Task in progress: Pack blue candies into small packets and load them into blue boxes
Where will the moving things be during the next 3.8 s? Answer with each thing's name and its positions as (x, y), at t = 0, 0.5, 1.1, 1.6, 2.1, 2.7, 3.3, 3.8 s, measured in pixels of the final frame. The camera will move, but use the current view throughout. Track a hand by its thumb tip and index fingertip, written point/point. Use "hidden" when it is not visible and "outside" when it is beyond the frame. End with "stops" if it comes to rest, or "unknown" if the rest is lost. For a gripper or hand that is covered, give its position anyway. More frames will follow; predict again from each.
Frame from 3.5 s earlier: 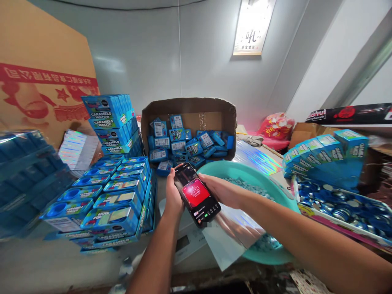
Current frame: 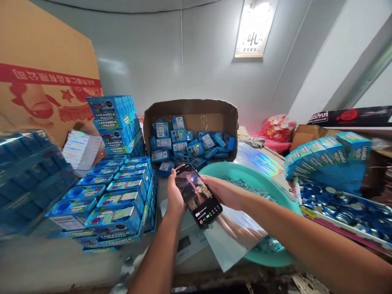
black smartphone: (198, 195) (195, 193) stops
holographic plastic bag: (234, 234) (231, 227) stops
left hand: (175, 168)/(183, 166) (179, 171)/(182, 169) (172, 171)/(173, 165) (167, 170)/(174, 164) stops
right hand: (197, 177)/(187, 180) (195, 187)/(192, 173) (195, 192)/(190, 172) (200, 224)/(193, 170) (198, 202)/(190, 171) (198, 192)/(189, 172) (198, 218)/(193, 171) (198, 193)/(192, 172)

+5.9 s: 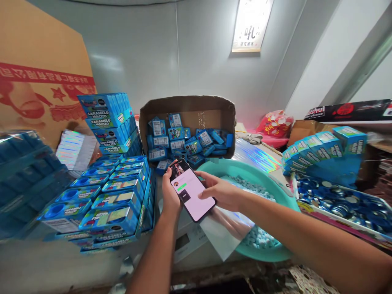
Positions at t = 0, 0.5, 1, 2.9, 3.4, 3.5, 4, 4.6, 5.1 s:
black smartphone: (192, 189) (192, 189) (192, 190) (191, 191) (189, 191) (190, 190) (187, 189) (195, 183) (157, 229)
holographic plastic bag: (227, 225) (227, 224) (228, 224) (227, 225) (226, 225) (226, 225) (228, 223) (240, 220) (242, 223)
right hand: (201, 200)/(188, 175) (198, 194)/(189, 174) (198, 183)/(190, 175) (197, 173)/(184, 176) (197, 172)/(184, 178) (197, 175)/(185, 176) (195, 179)/(193, 172) (202, 172)/(201, 169) (207, 172)/(202, 175)

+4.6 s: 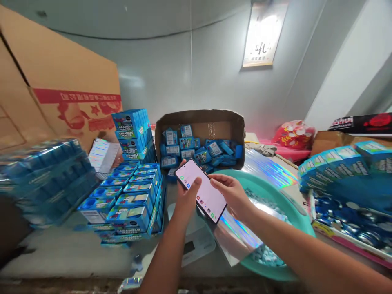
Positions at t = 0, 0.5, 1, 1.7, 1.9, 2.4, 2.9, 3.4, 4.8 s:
black smartphone: (202, 190) (168, 228) (11, 263) (20, 269) (11, 270) (80, 251) (78, 265) (76, 272) (54, 263)
holographic plastic bag: (242, 229) (243, 231) (244, 228) (241, 227) (240, 227) (240, 229) (237, 227) (237, 227) (246, 258)
left hand: (199, 177)/(185, 163) (178, 227)/(149, 198) (48, 247)/outside outside/(19, 238) outside/(3, 242) (84, 255)/(85, 233) (78, 278)/(92, 245) outside/(90, 248) unknown
right hand: (208, 180)/(207, 177) (211, 181)/(208, 183) (210, 179)/(207, 184) (213, 178)/(210, 181) (211, 181)/(208, 184) (203, 193)/(202, 198) (200, 197)/(200, 202) (198, 197)/(199, 205) (211, 222)/(214, 219)

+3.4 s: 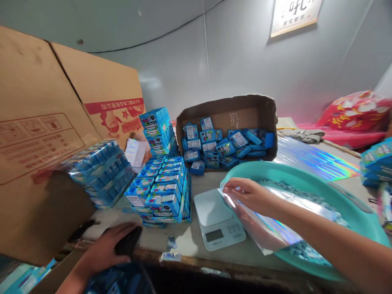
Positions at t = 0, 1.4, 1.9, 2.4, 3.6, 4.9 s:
black smartphone: (128, 242) (107, 239) stops
holographic plastic bag: (269, 219) (283, 248) outside outside (160, 286) outside
right hand: (224, 188)/(225, 195) (241, 210)/(243, 207) unknown

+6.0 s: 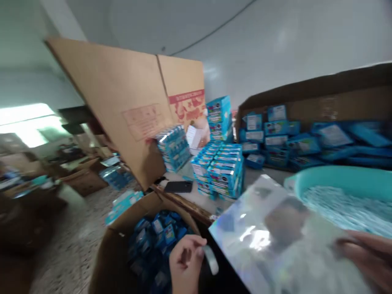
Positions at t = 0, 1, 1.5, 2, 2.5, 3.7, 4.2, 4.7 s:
small strip of clear tape: (211, 259) (209, 155) (227, 133) (230, 130) (237, 136) (235, 143) hidden hidden
left hand: (199, 248)/(198, 260) (210, 151)/(203, 164) (230, 121)/(226, 134) (231, 129)/(229, 134) (238, 133)/(231, 139) (234, 141)/(229, 135) (208, 143)/(204, 139) (208, 180)/(195, 169)

